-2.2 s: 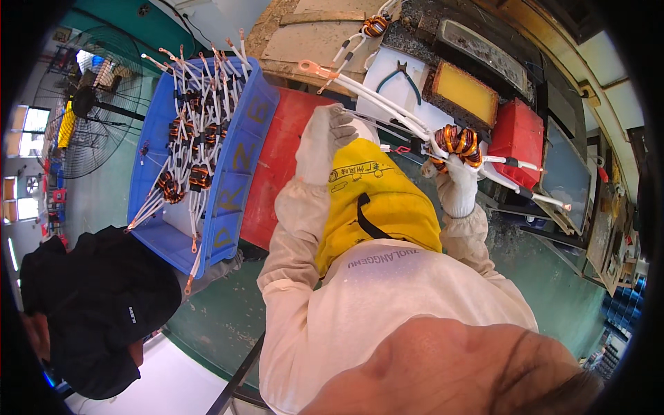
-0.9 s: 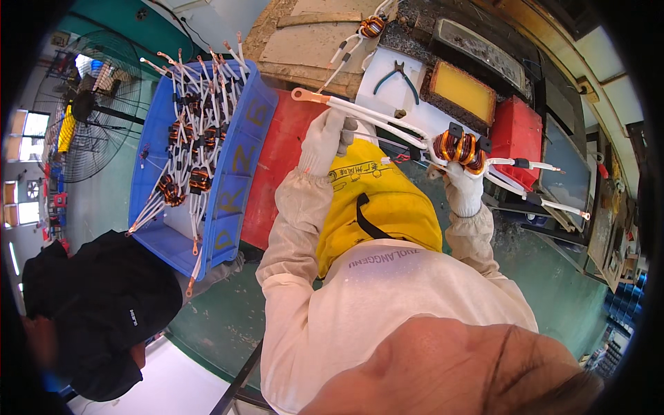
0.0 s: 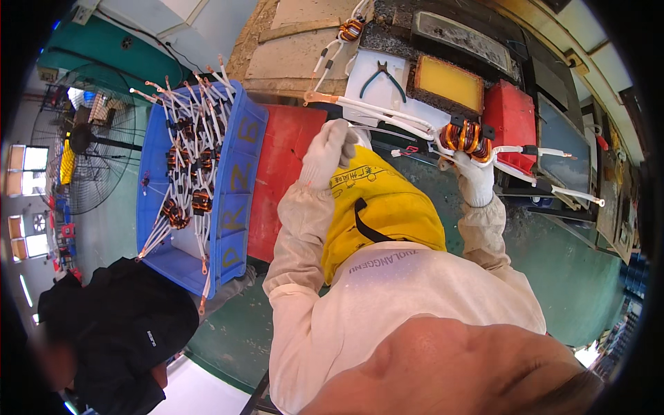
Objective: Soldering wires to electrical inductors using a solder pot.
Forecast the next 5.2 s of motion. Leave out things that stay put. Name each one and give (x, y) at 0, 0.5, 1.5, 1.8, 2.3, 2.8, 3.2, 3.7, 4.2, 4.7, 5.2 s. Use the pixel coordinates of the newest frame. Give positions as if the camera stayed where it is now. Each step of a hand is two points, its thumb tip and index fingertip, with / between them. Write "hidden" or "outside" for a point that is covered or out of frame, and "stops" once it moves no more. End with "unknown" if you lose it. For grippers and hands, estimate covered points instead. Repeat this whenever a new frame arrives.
copper coil inductor with white leads: (466, 139) (478, 132) (529, 107) (521, 103) (517, 100) (519, 100) (534, 99) (532, 99) (527, 90) stops
left hand: (335, 120)/(349, 137) (329, 113)/(346, 125) (335, 163)/(353, 169) (336, 163)/(355, 166) (337, 163)/(355, 167) (337, 162)/(356, 166) (337, 162)/(356, 166) (319, 155)/(337, 154) (290, 169)/(278, 160) stops
right hand: (454, 152)/(451, 134) (471, 146)/(469, 124) (525, 110)/(531, 102) (515, 107)/(523, 99) (513, 103)/(521, 97) (514, 102)/(521, 96) (531, 101)/(534, 99) (532, 99)/(533, 102) (527, 89)/(529, 95) (525, 88)/(528, 93) (524, 85)/(527, 90)

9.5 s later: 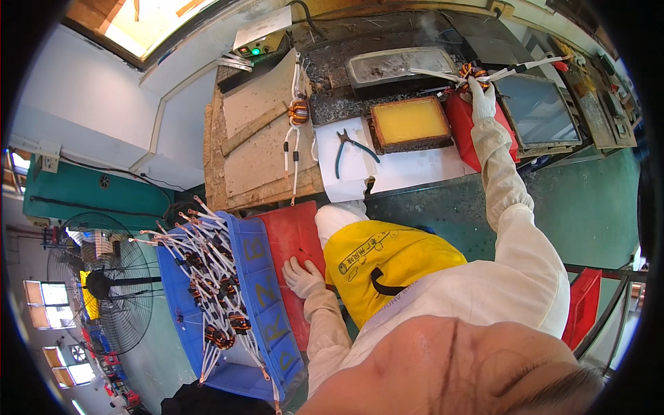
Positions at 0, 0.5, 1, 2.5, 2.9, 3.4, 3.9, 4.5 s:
copper coil inductor with white leads: (473, 77) (474, 74) (473, 77) (482, 81) (486, 82) (483, 77) (478, 74) (483, 64)
left hand: (306, 262)/(292, 259) (308, 261)/(294, 257) (294, 216)/(286, 214) (297, 142)/(279, 134) (291, 231)/(278, 226) (295, 242)/(283, 237) (295, 241)/(283, 237) (301, 234)/(286, 231)
right hand: (470, 76)/(475, 77) (472, 76)/(478, 74) (472, 77)/(476, 77) (482, 82)/(484, 82) (487, 83)/(488, 82) (483, 79)/(488, 78) (477, 76)/(483, 73) (484, 72)/(480, 68)

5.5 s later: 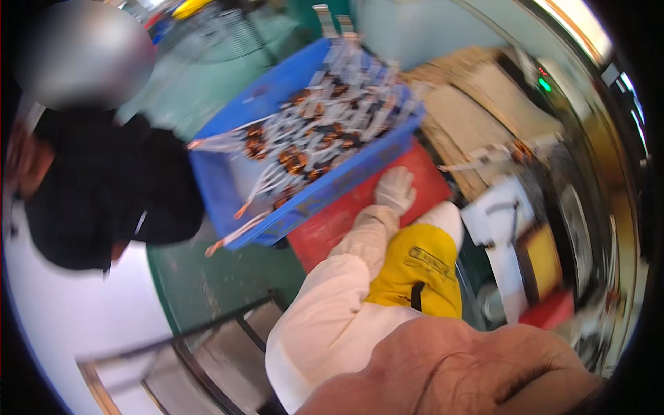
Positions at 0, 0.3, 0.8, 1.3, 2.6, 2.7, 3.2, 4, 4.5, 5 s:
copper coil inductor with white leads: (616, 254) (626, 231) (539, 139) (509, 127) (498, 138) (498, 139) (504, 140) (505, 136) (511, 137) (512, 134)
right hand: (602, 300)/(611, 296) (624, 237)/(637, 232) (541, 137)/(539, 127) (491, 137)/(491, 132) (480, 146)/(479, 141) (480, 147)/(478, 142) (490, 147)/(487, 138) (491, 142)/(488, 133) stops

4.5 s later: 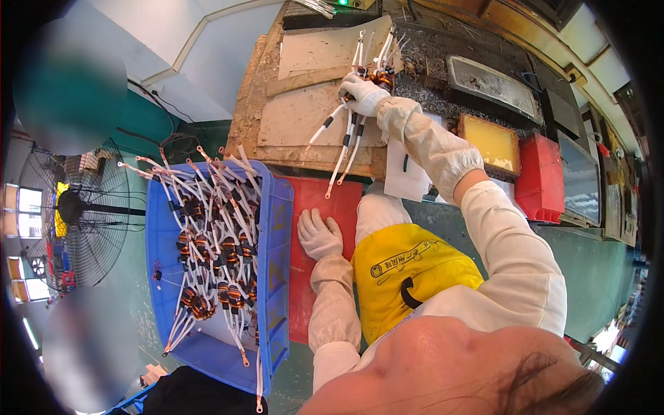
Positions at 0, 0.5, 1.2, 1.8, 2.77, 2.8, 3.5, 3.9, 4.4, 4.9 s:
right hand: (348, 103)/(343, 94) (344, 101)/(338, 96) (349, 117)/(343, 109) (353, 103)/(343, 97) (390, 274)/(376, 271) (386, 275)/(374, 271) (381, 271)/(372, 269) (351, 285)/(344, 280) (350, 287)/(343, 272) (350, 286)/(343, 272)

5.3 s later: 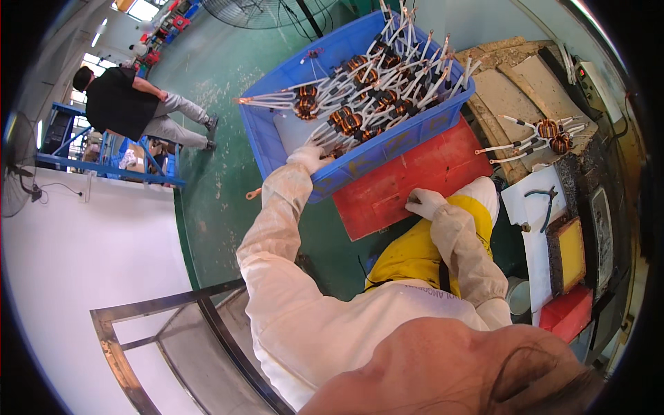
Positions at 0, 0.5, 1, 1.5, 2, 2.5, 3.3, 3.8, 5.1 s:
copper coil inductor with white leads: (334, 153) (321, 147) (442, 257) (442, 258) (441, 253) (440, 252) (440, 248) (439, 247) (462, 248)
left hand: (334, 160)/(322, 156) (307, 133)/(301, 132) (428, 244)/(419, 239) (442, 262)/(444, 237) (442, 254)/(443, 238) (441, 251)/(442, 237) (442, 249)/(441, 236) (442, 247)/(441, 235) (467, 231)/(462, 225)
right hand: (408, 207)/(412, 200) (442, 202)/(443, 192) (498, 230)/(485, 225) (498, 254)/(484, 244) (509, 251)/(488, 247) (523, 259)/(510, 251) (538, 271)/(526, 263) (543, 264)/(533, 260) (467, 265)/(477, 238)

